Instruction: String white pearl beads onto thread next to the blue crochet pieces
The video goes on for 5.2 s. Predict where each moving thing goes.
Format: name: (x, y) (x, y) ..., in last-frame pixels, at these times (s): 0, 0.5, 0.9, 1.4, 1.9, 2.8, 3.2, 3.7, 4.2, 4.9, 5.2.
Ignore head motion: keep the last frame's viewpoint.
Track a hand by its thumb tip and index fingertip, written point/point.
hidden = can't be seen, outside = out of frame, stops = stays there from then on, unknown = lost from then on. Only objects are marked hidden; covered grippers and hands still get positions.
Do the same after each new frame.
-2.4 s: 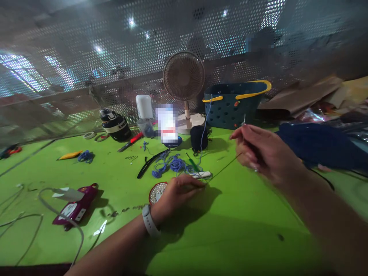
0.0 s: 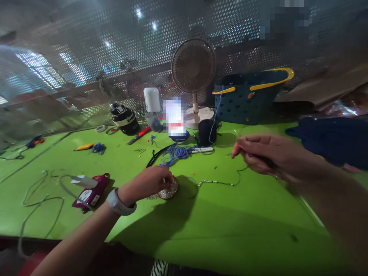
metal needle: (236, 136) (229, 140) (227, 141) (216, 151) (198, 172) (196, 173) (196, 178) (195, 176) (198, 173) (199, 170) (199, 170)
white pearl bead: hidden hidden hidden (182, 157) (184, 159) (188, 164) (189, 165) (190, 169) (191, 170) hidden hidden
left hand: (170, 184)/(173, 185) (170, 187)/(172, 187) (172, 188)/(172, 188) (185, 163)/(183, 168) unknown
right hand: (239, 144)/(234, 156) (230, 149)/(228, 161) (226, 149)/(225, 162) (214, 160)/(212, 170) (197, 178)/(200, 188) (196, 182)/(198, 189) (196, 183)/(198, 192) (195, 185)/(199, 192) (196, 176)/(201, 184) (197, 172)/(198, 169) (203, 169)/(198, 164)

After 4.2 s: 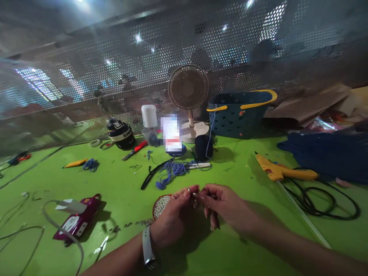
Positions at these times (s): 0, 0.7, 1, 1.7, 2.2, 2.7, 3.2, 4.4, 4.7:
metal needle: (197, 194) (197, 190) (198, 191) (231, 153) (242, 145) (247, 143) (240, 144) (227, 146) (227, 147)
dark thread strung with pearls: hidden hidden (205, 203) (217, 211) (214, 210) (216, 208) (213, 207) (208, 204) (208, 206)
white pearl bead: (190, 191) hidden hidden hidden (246, 205) (241, 212) (232, 209) (224, 206) (224, 206)
left hand: (192, 191)/(199, 192) (197, 189)/(199, 191) (203, 194)/(204, 197) (209, 209)/(211, 192) (199, 220)/(200, 204) (189, 216)/(187, 221) (200, 198)/(195, 200) (194, 225)/(193, 222) (194, 214)/(192, 217)
right hand: (195, 197)/(200, 206) (196, 193)/(197, 188) (201, 190)/(197, 183) (228, 157)/(230, 163) (239, 150)/(241, 157) (245, 146)/(245, 154) (239, 149)/(239, 153) (228, 150)/(229, 155) (228, 151)/(228, 156)

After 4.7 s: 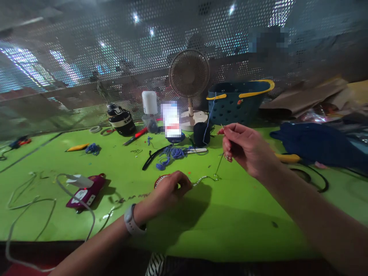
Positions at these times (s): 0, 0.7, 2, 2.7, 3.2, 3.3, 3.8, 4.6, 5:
metal needle: (222, 126) (211, 125) (207, 106) (236, 79) (266, 71) (264, 75) (272, 88) (252, 80) (255, 72)
dark thread strung with pearls: (202, 178) (198, 183) (193, 169) (203, 176) (198, 174) (199, 177) (198, 175) (189, 172) (192, 166)
white pearl bead: (216, 175) (210, 176) hidden (208, 166) (206, 164) (209, 167) (209, 166) (199, 165) hidden
left hand: (190, 188)/(188, 190) (189, 188)/(193, 182) (200, 160)/(202, 156) (205, 182)/(206, 164) (198, 183)/(198, 179) (197, 182)/(198, 182) (195, 183)/(193, 190) (186, 159)/(193, 164) (191, 166)/(192, 176)
right hand: (222, 130)/(222, 135) (212, 128)/(212, 134) (208, 109)/(207, 116) (231, 83)/(233, 95) (262, 74)/(261, 81) (261, 79)/(259, 85) (265, 90)/(265, 95) (254, 79)/(251, 76) (251, 79)/(246, 73)

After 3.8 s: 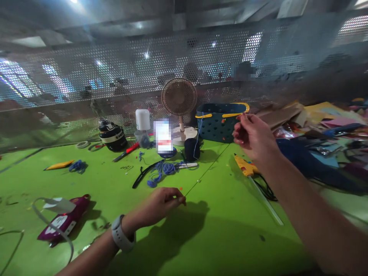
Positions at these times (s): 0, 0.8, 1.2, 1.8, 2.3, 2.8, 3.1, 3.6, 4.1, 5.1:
metal needle: (244, 114) (224, 114) (227, 107) (231, 119) (219, 134) (221, 134) (225, 133) (231, 135) (225, 138) (205, 182)
dark thread strung with pearls: (189, 192) (180, 189) (182, 183) (186, 196) (186, 196) (182, 187) (182, 177) (173, 173) (191, 187) (186, 188)
white pearl bead: (199, 181) (187, 183) hidden hidden hidden hidden hidden hidden hidden hidden
left hand: (186, 199)/(185, 207) (178, 175)/(185, 180) (182, 183)/(183, 193) (186, 189)/(189, 187) (195, 177)/(201, 175) (187, 163)/(199, 168) (174, 159)/(187, 166) (159, 163)/(166, 162) (180, 178)/(184, 181) (160, 200)/(165, 195)
right hand: (239, 115)/(239, 119) (225, 114)/(222, 111) (225, 111)/(220, 107) (228, 124)/(230, 122) (219, 140)/(217, 140) (221, 141)/(219, 140) (224, 139)/(224, 139) (231, 140)/(229, 139) (228, 143)/(226, 143) (208, 182)/(210, 187)

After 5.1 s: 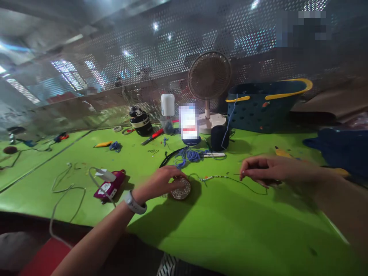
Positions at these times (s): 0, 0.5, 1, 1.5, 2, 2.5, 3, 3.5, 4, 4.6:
metal needle: (237, 174) (229, 173) (212, 170) (209, 175) (207, 181) (207, 180) (208, 182) (210, 186) stops
dark thread strung with pearls: (214, 177) (212, 177) (208, 177) (206, 176) (206, 177) (210, 176) stops
white pearl bead: hidden hidden (196, 163) (201, 167) (198, 169) (198, 172) (199, 174) (199, 174) (200, 177) (204, 179)
left hand: (185, 185)/(190, 181) (185, 185)/(185, 186) (197, 162)/(193, 162) (200, 165)/(200, 158) (201, 170)/(200, 159) (200, 172)/(202, 161) (201, 175)/(203, 163) (200, 174)/(201, 161) (201, 177)/(203, 163) (204, 179)/(204, 164)
right hand: (243, 175)/(243, 181) (235, 173)/(233, 177) (219, 175)/(215, 176) (211, 180)/(212, 186) (208, 185)/(208, 189) (208, 185)/(209, 190) (208, 186)/(209, 191) (210, 186)/(211, 192) stops

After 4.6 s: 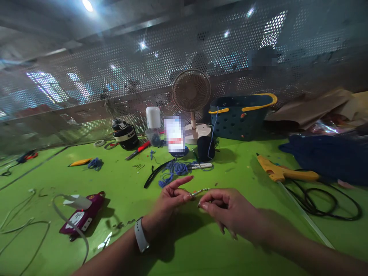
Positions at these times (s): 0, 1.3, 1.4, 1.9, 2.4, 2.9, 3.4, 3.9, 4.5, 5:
metal needle: (198, 203) (201, 190) (209, 186) (242, 154) (248, 153) (259, 143) (266, 128) (275, 124) (270, 123) (267, 122)
dark thread strung with pearls: (200, 191) (204, 207) (210, 207) (221, 204) (211, 210) (211, 201) (216, 196) (215, 197) (216, 197) (219, 194)
white pearl bead: (191, 195) (200, 191) (202, 192) (211, 200) (227, 214) (219, 201) (219, 189) (219, 188) (219, 188) (222, 192)
left hand: (190, 196)/(191, 178) (206, 199)/(204, 196) (210, 198)/(208, 196) (218, 202)/(218, 202) (181, 201)/(183, 193) (209, 207)/(213, 190) (213, 203)/(213, 207) (211, 204)/(212, 206) (207, 202)/(212, 202) (212, 203)/(215, 198)
right hand: (200, 204)/(200, 212) (203, 193)/(201, 192) (207, 188)/(207, 190) (241, 158)/(239, 165) (248, 159)/(244, 162) (255, 149)/(251, 153) (261, 133)/(262, 134) (270, 127)/(270, 130) (265, 128)/(265, 131) (268, 129)/(267, 132)

